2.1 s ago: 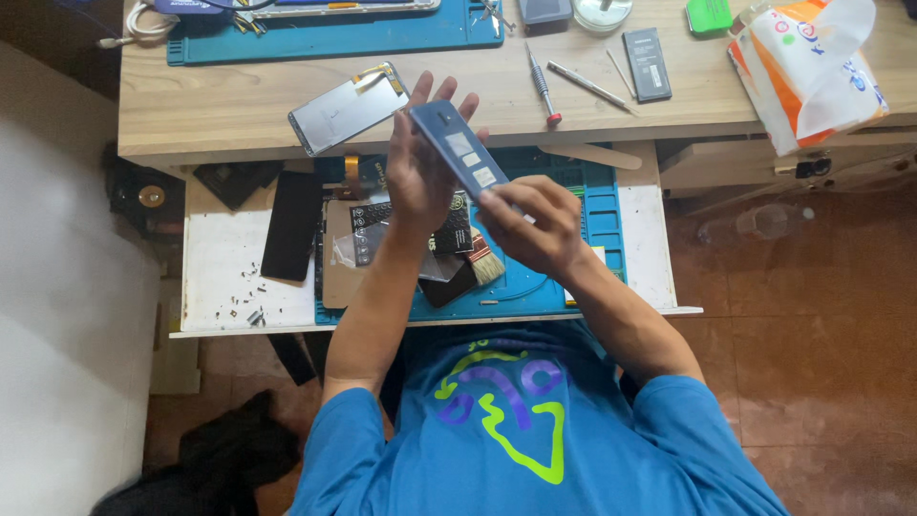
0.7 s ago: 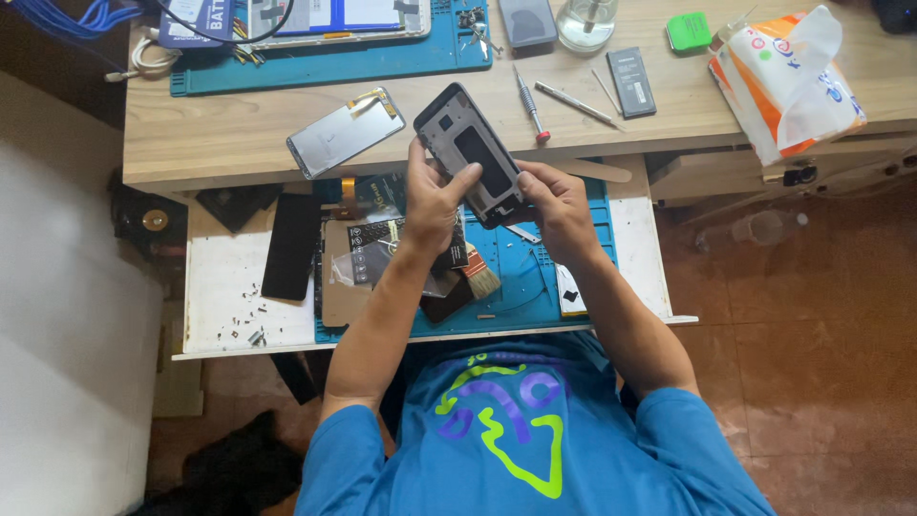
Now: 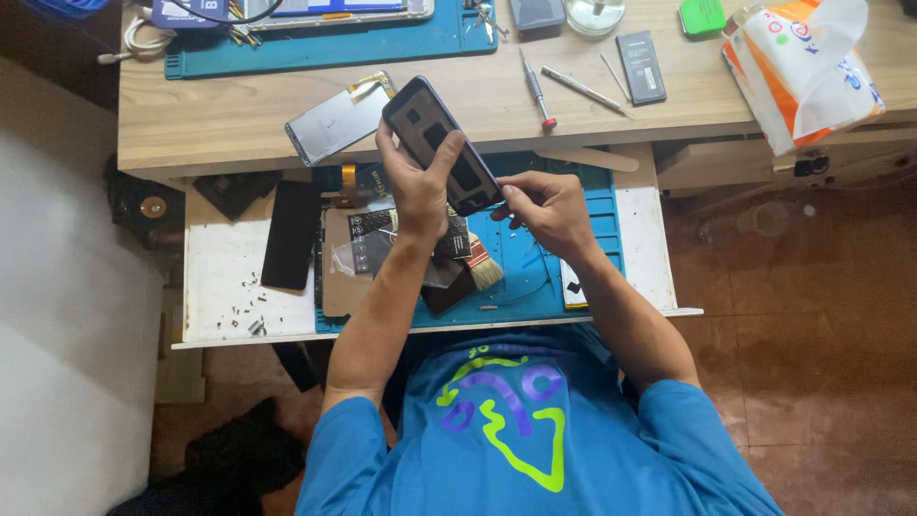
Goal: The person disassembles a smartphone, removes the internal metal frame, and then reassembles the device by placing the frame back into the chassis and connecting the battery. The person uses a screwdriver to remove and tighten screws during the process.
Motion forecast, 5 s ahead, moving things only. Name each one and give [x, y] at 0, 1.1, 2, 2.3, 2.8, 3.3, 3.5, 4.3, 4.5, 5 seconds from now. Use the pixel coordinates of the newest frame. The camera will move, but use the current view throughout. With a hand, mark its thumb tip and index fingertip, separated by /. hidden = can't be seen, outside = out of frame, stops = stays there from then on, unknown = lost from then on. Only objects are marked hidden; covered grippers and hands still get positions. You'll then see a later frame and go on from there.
phone inner frame with circuit board: [441, 146] [452, 148] [455, 147] [459, 150] [471, 154] [488, 173] [490, 174] [503, 178] [512, 189] [515, 208]
blue phone back cover: [444, 145] [456, 145] [456, 147] [460, 150] [472, 154] [488, 173] [490, 174] [505, 175] [514, 186] [516, 205]
left hand: [458, 134]/[395, 104] [466, 129]/[421, 107] [481, 148]/[417, 102] [486, 149]/[417, 97] [495, 156]/[434, 100] [520, 179]/[461, 112] [526, 179]/[465, 108] [526, 206]/[489, 121] [530, 214]/[510, 131] [519, 232]/[531, 175]
right hand: [506, 192]/[492, 181] [481, 209]/[475, 205] [497, 188]/[493, 193] [500, 190]/[486, 187] [508, 179]/[494, 178] [525, 153]/[512, 154] [532, 144]/[520, 119] [547, 163]/[532, 155] [547, 175]/[534, 171] [557, 174]/[537, 167]

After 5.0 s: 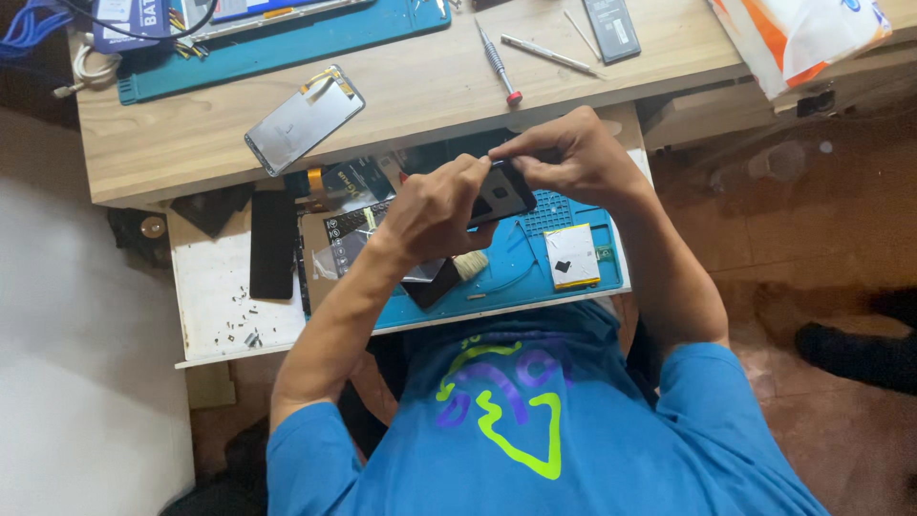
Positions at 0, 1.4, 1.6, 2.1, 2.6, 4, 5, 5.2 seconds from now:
phone inner frame with circuit board: [480, 198] [435, 135] [455, 153] [470, 166] [470, 165] [397, 127] [423, 138] [406, 133]
blue phone back cover: [480, 195] [436, 135] [455, 153] [470, 166] [470, 164] [399, 123] [427, 135] [407, 121]
left hand: [492, 219]/[492, 160] [448, 122]/[373, 82] [464, 138]/[402, 92] [507, 173]/[433, 98] [492, 193]/[444, 115] [379, 110]/[379, 87] [425, 143]/[406, 82] [386, 114]/[398, 90]
right hand: [516, 159]/[493, 153] [477, 152]/[468, 146] [484, 138]/[475, 136] [507, 121]/[492, 104] [510, 142]/[496, 137] [445, 194]/[431, 152] [471, 202]/[453, 151] [482, 165]/[459, 143]

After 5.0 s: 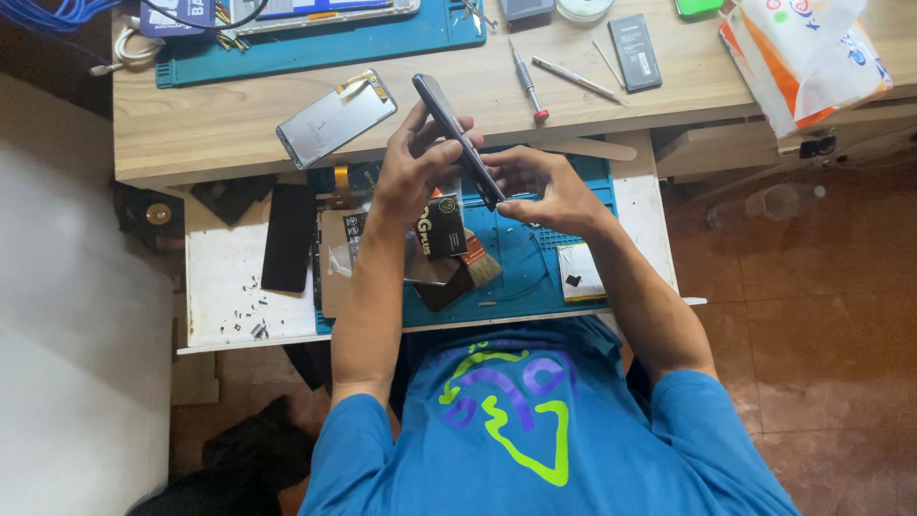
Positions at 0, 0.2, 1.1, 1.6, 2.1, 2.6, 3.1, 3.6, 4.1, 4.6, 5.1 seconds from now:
phone inner frame with circuit board: [456, 143] [438, 138] [457, 148] [443, 146] [493, 183] [448, 177] [448, 181] [448, 181] [446, 177] [442, 167] [463, 161]
blue phone back cover: [460, 140] [441, 126] [460, 138] [446, 132] [494, 178] [448, 173] [449, 179] [450, 178] [447, 176] [444, 166] [463, 158]
left hand: [460, 147]/[442, 90] [421, 118]/[431, 98] [426, 121]/[463, 128] [412, 125]/[447, 109] [503, 209]/[501, 148] [453, 178]/[465, 159] [466, 199]/[479, 183] [473, 197]/[477, 186] [480, 201]/[479, 184] [479, 184]/[477, 170] [465, 201]/[471, 115]
right hand: [497, 207]/[482, 158] [512, 173]/[490, 150] [517, 163]/[497, 148] [509, 170]/[490, 154] [577, 225]/[531, 132] [508, 170]/[494, 169] [489, 176]/[479, 181] [493, 184]/[478, 186] [492, 188]/[477, 190] [501, 191]/[476, 177] [494, 215]/[495, 104]

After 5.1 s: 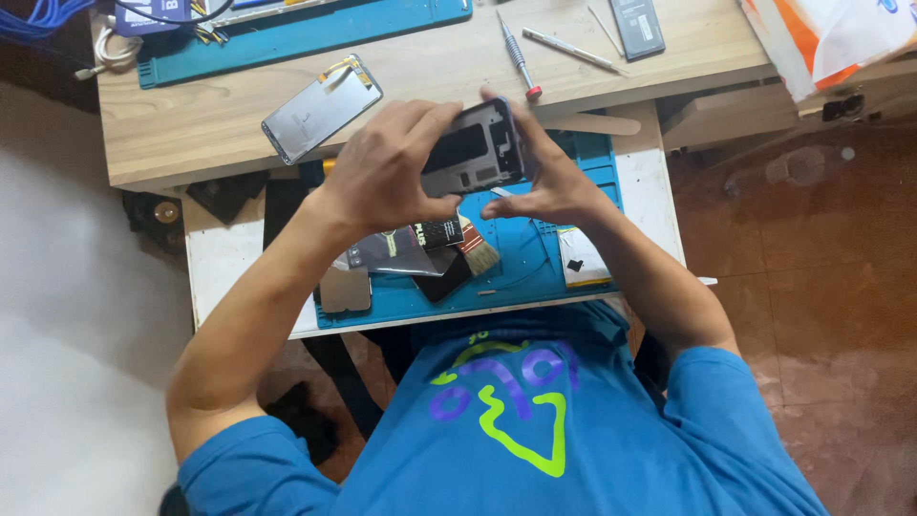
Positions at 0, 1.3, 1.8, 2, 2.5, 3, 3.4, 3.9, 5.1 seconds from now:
phone inner frame with circuit board: [453, 155] [456, 152] [456, 155] [459, 165] [464, 166] [465, 155] [405, 91] [348, 104] [414, 136]
blue phone back cover: [453, 152] [455, 151] [455, 154] [459, 162] [464, 163] [465, 150] [483, 110] [460, 89] [454, 84]
black phone battery: [636, 24] [636, 24] [636, 24] [636, 24] [636, 24] [636, 24] [636, 24] [636, 24] [637, 3]
left hand: [459, 196]/[459, 105] [475, 189]/[445, 117] [470, 185]/[442, 116] [467, 193]/[454, 126] [459, 194]/[467, 130] [467, 187]/[469, 115] [430, 141]/[394, 49] [299, 102]/[357, 56] [340, 115]/[417, 65]
right hand: [487, 212]/[484, 92] [520, 143]/[508, 127] [516, 144]/[506, 132] [517, 150]/[508, 143] [512, 140]/[494, 118] [507, 141]/[499, 98] [539, 98]/[544, 57] [474, 150]/[510, 87] [613, 0]/outside

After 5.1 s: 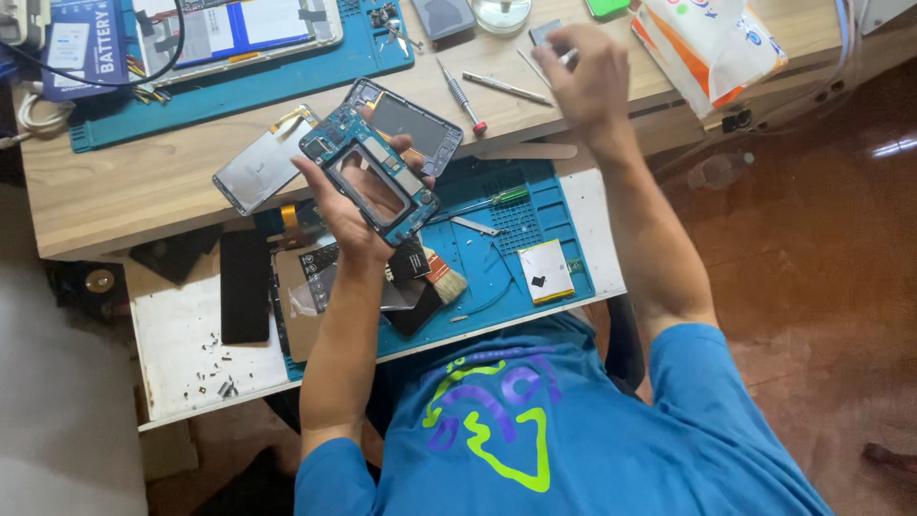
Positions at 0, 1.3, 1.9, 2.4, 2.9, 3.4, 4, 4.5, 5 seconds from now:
phone inner frame with circuit board: [370, 176] [373, 193] [382, 193] [394, 197] [389, 198] [391, 196] [388, 197] stops
black phone battery: [555, 47] [450, 181] [422, 192] [395, 204] stops
left hand: [294, 162]/[366, 111] [300, 184]/[373, 129] [319, 180]/[380, 135] [339, 181]/[394, 139] [336, 177]/[395, 141] [338, 177]/[399, 140] [334, 179]/[397, 141] [333, 183]/[398, 142] [329, 188]/[395, 140]
right hand: [534, 46]/[544, 41] [441, 200]/[440, 195] [430, 192]/[426, 195] [416, 227]/[395, 220] [406, 248]/[392, 207] [419, 243]/[405, 227] [426, 239]/[409, 232] [423, 242]/[401, 238] [417, 238]/[400, 235]

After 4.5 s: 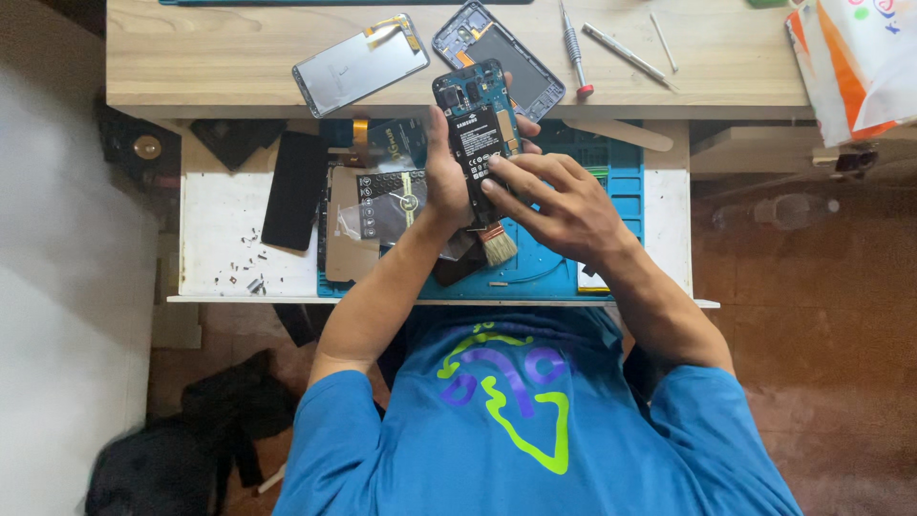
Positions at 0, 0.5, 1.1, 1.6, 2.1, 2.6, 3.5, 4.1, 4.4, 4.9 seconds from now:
phone inner frame with circuit board: [477, 139] [475, 134] [477, 138] [469, 121] [397, 106] [433, 113] [432, 115] hidden hidden hidden
blue phone back cover: [500, 62] [500, 62] [500, 62] [500, 62] [500, 62] [500, 62] [496, 59] [438, 117] [440, 115] [432, 113]
black phone battery: [481, 149] [480, 146] [475, 142] [471, 134] [398, 117] [437, 125] [431, 121] hidden hidden hidden
left hand: [427, 108]/[506, 81] [424, 111]/[505, 77] [419, 106]/[497, 81] [493, 118]/[507, 99] [369, 94]/[406, 69] [438, 101]/[449, 72] [359, 88]/[406, 64] [416, 99]/[452, 79] [411, 98]/[451, 71] [418, 111]/[433, 65]
right hand: [504, 196]/[484, 186] [498, 190]/[483, 182] [506, 186]/[502, 184] [514, 176]/[504, 168] [509, 171]/[528, 127] [471, 221]/[483, 140] [571, 101]/[569, 89] [502, 143]/[498, 130] [502, 144]/[505, 117] [494, 169]/[496, 139]

